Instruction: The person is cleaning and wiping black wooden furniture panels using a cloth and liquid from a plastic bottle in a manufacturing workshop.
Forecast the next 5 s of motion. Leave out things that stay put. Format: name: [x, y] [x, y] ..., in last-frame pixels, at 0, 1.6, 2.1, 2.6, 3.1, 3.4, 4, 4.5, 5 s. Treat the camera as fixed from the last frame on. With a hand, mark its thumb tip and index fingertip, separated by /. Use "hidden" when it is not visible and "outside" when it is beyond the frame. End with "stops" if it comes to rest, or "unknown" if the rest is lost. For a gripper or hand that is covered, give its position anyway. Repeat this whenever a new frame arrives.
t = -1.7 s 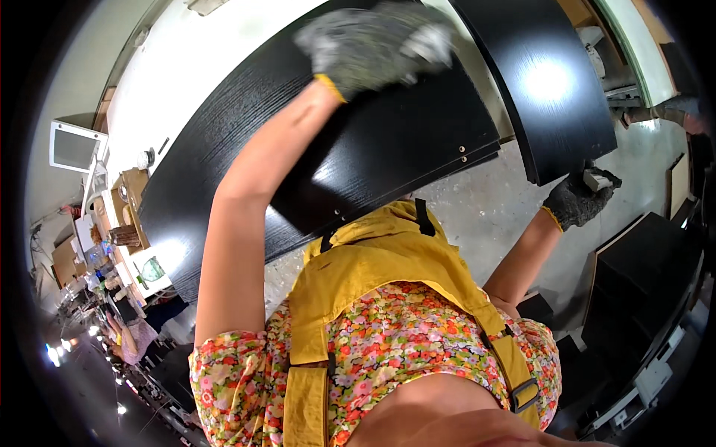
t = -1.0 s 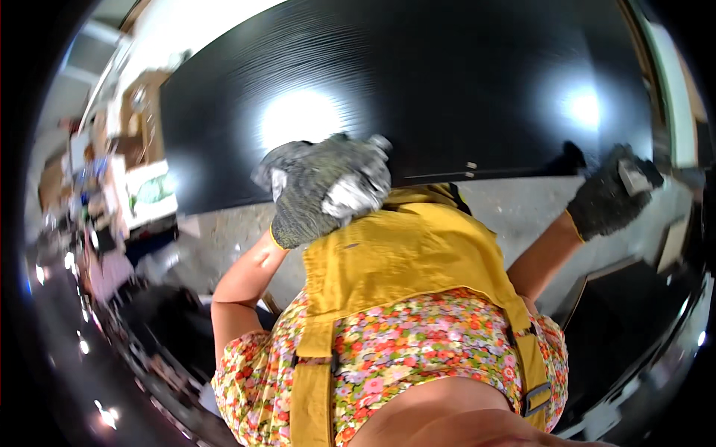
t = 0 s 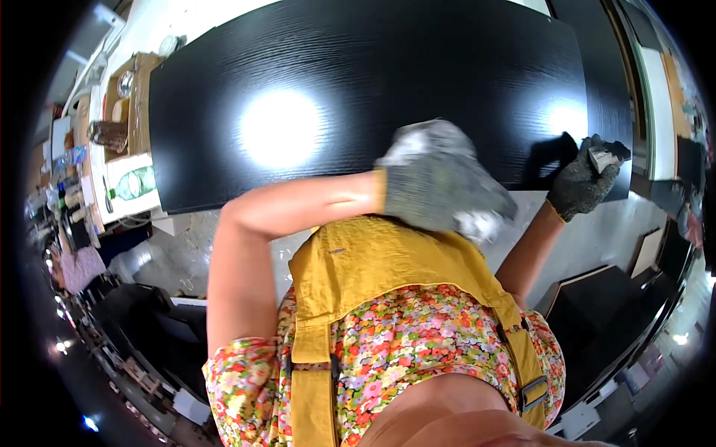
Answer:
crumpled gray-white cloth: [470, 218] [590, 150] [553, 189] [311, 229] [294, 98] [360, 146] [153, 205] [196, 92] [396, 161]
small gray sanding block: [604, 159] [610, 177] [620, 220] [601, 146] [591, 133] [586, 133] [590, 131] [578, 128] [481, 48]
left hand: [468, 205]/[490, 187] [580, 148]/[604, 142] [539, 178]/[559, 186] [311, 230]/[324, 213] [305, 132]/[305, 106] [356, 156]/[374, 129] [149, 213]/[144, 207] [208, 92]/[210, 63] [373, 164]/[387, 124]
right hand: [617, 172]/[619, 150] [612, 185]/[618, 166] [628, 233]/[638, 215] [612, 165]/[613, 169] [605, 148]/[605, 123] [599, 147]/[597, 124] [603, 142]/[594, 118] [589, 144]/[594, 117] [499, 47]/[476, 18]

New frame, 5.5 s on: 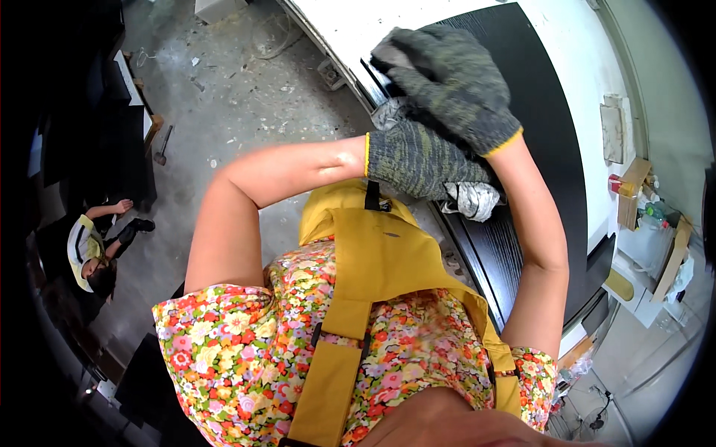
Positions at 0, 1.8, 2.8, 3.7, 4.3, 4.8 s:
crumpled gray-white cloth: [471, 199] [490, 239] [544, 277] [545, 263] [545, 272] [546, 254]
small gray sanding block: [390, 55] hidden hidden hidden hidden [470, 359]
left hand: [445, 183]/[474, 172] [508, 218]/[504, 225] [540, 274]/[558, 278] [539, 261]/[557, 262] [539, 268]/[558, 270] [539, 251]/[557, 251]
right hand: [394, 72]/[399, 41] [535, 85]/[533, 90] [565, 305]/[560, 306] [473, 357]/[472, 353] [572, 302]/[575, 293] [474, 361]/[479, 353]

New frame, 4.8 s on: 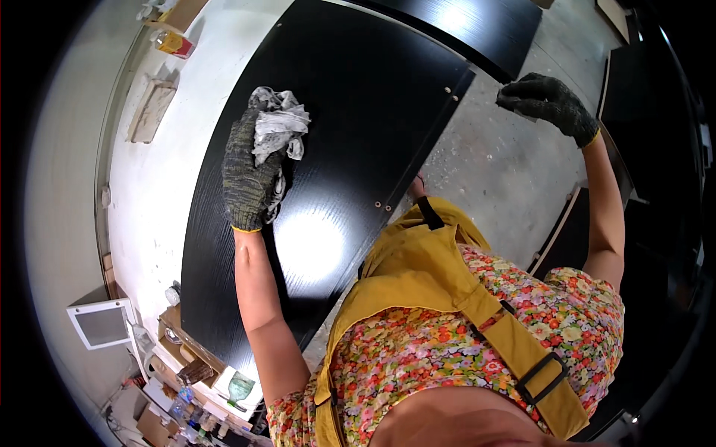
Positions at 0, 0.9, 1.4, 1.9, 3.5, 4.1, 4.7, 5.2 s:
crumpled gray-white cloth: [279, 127] [287, 76] [269, 154] [225, 236] [237, 305] [249, 266] [412, 256] [490, 78]
small gray sanding block: [515, 104] [417, 111] [452, 81] [410, 153] [333, 264] [400, 183] [534, 213] [536, 249]
left hand: [281, 145]/[263, 114] [284, 102]/[262, 77] [282, 107]/[261, 68] [239, 245]/[227, 228] [226, 280]/[206, 252] [248, 301]/[225, 275] [397, 266]/[454, 235] [487, 64]/[504, 21]
right hand: [516, 99]/[501, 85] [412, 134]/[406, 116] [450, 82]/[442, 60] [407, 165]/[398, 142] [338, 276]/[315, 273] [391, 193]/[375, 177] [539, 220]/[544, 199] [542, 254]/[548, 237]

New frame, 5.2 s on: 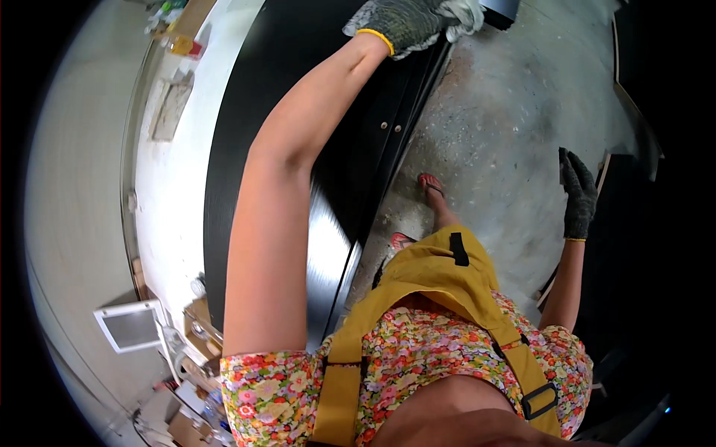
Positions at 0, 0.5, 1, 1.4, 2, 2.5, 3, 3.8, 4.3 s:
crumpled gray-white cloth: [461, 17] [410, 213] [345, 317] [301, 281] [229, 243] [244, 199] [295, 61] [290, 53] [441, 53]
small gray sanding block: [563, 165] [364, 55] [395, 22] [325, 94] [304, 119] [363, 94] [388, 89] [369, 132] [520, 78]
left hand: [453, 7]/outside [378, 188]/[405, 180] [347, 325]/[325, 313] [315, 286]/[285, 275] [235, 250]/[226, 242] [243, 216]/[241, 204] [297, 70]/[284, 66] [297, 67]/[295, 54] [434, 64]/[432, 37]
right hand: [569, 166]/[570, 155] [374, 57]/[363, 45] [398, 23]/[382, 16] [322, 90]/[308, 84] [298, 120]/[290, 108] [361, 87]/[346, 80] [394, 89]/[387, 68] [385, 136]/[371, 106] [483, 53]/[460, 51]

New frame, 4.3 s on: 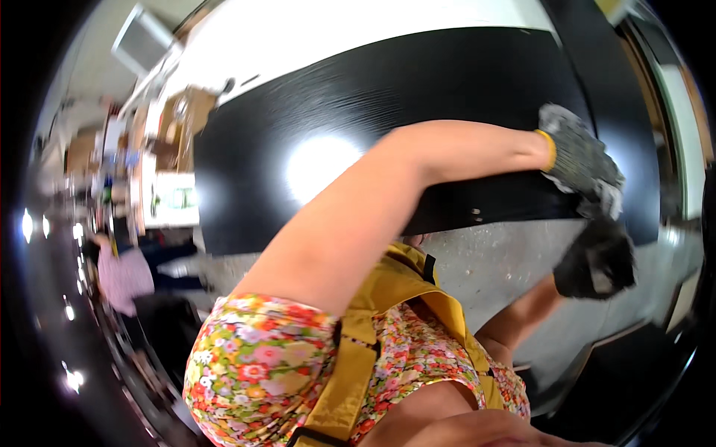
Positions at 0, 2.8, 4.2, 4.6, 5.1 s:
crumpled gray-white cloth: [602, 192] [160, 205] [175, 261] [299, 79] [424, 217]
black wood-grain panel: [403, 134] [360, 120] [406, 171] [406, 162] [368, 148]
small gray sanding block: [604, 274] [612, 65] [657, 184] [626, 157] [624, 174]
left hand: [592, 191]/[611, 176] [142, 193]/[138, 177] [174, 262]/[165, 247] [289, 98]/[293, 71] [356, 181]/[384, 169]
right hand: [613, 230]/[610, 213] [618, 58]/[614, 47] [660, 183]/[664, 176] [635, 164]/[635, 152] [605, 148]/[630, 139]

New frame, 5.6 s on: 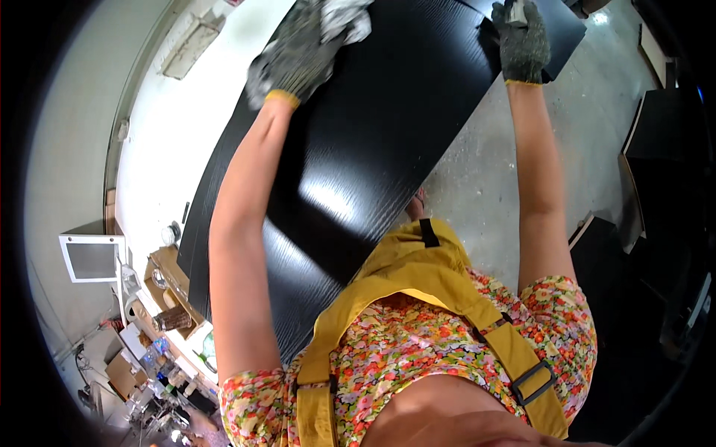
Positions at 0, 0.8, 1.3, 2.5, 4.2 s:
crumpled gray-white cloth: [343, 19] [366, 218] [282, 137] outside [505, 29]
black wood-grain panel: [347, 151] [314, 175] [314, 175] [332, 184] [352, 132]
small gray sanding block: [516, 13] [542, 33] [319, 112] hidden hidden
green plastic bottle: [209, 350] [209, 350] [209, 350] [209, 350] [197, 298]
left hand: [330, 39]/[327, 8] [345, 233]/[335, 185] [362, 177]/[230, 123] [234, 275]/[225, 273] [150, 339]/[143, 302]
right hand: [527, 6]/outside [566, 28]/outside [300, 107]/[266, 58] outside [500, 14]/outside

